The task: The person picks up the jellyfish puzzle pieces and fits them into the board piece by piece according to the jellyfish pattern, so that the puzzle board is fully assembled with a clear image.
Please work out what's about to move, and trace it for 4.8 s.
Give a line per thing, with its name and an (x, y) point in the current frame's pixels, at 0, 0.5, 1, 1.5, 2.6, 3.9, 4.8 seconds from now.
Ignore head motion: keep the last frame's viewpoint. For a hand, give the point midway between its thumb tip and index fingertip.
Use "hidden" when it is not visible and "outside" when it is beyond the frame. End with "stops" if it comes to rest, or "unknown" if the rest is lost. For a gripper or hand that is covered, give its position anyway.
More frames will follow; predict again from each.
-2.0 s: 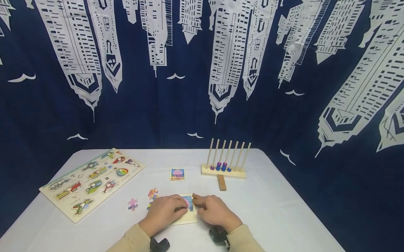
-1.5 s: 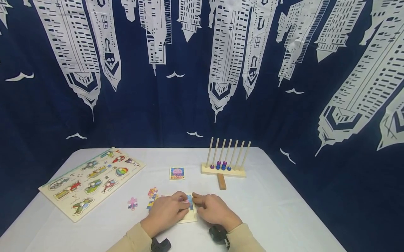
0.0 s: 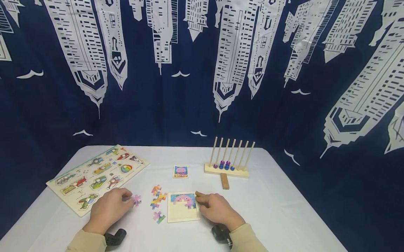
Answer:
pink and purple jigsaw piece: (136, 200) (140, 200) (143, 200) (142, 199) (156, 199) (183, 207) (182, 208)
left hand: (138, 200) (144, 203) (145, 203) (145, 201) (158, 196) (185, 204) (184, 204)

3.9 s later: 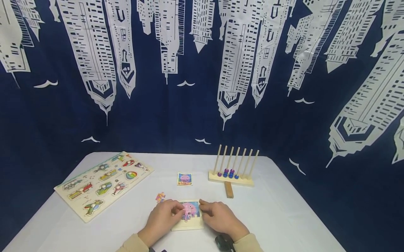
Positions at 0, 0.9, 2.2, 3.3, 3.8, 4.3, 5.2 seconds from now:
left hand: (189, 211) (188, 211) (194, 213) (194, 214) (196, 216) (196, 215) (161, 209)

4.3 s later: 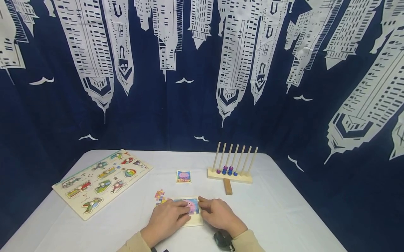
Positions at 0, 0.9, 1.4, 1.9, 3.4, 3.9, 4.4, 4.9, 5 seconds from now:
pink and green jigsaw piece: hidden (162, 222) (163, 222) (162, 218) (178, 212) stops
left hand: (195, 212) (160, 206) (165, 218) (166, 219) (183, 214) (185, 212) (185, 212) (187, 215) (188, 217)

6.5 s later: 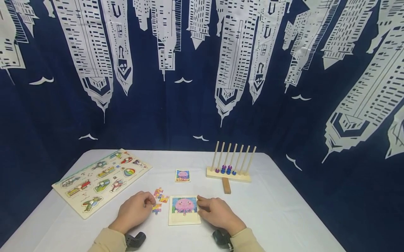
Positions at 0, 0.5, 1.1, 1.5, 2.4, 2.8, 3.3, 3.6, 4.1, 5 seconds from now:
yellow, pink and blue jigsaw piece: (157, 208) (157, 209) (157, 209) (157, 209) (154, 209) (153, 208) (153, 209) (155, 212) (159, 214) (185, 214)
left hand: (156, 204) (156, 194) (159, 196) (157, 192) (168, 195) (162, 192) (155, 204) (157, 209) (163, 213) (190, 213)

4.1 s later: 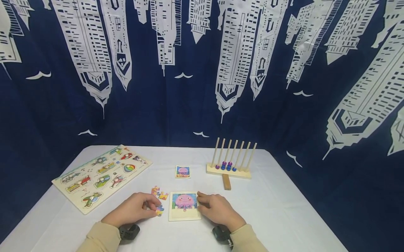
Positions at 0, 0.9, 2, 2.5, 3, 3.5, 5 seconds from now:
yellow, pink and blue jigsaw piece: (159, 210) (186, 211) (195, 212) stops
left hand: (164, 210) (190, 209) (199, 216) (199, 216) (160, 185) (159, 188) (159, 190)

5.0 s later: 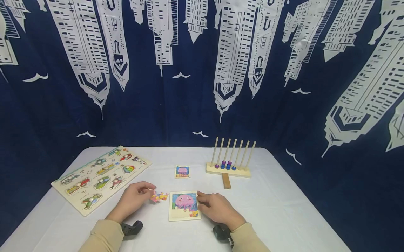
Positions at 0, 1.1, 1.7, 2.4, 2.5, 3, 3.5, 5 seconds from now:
orange and pink jigsaw piece: (155, 197) (185, 212) (187, 212) (189, 213) (188, 213) stops
left hand: (159, 191) (189, 211) (192, 213) (194, 214) (189, 205) (167, 194) (167, 196) unknown

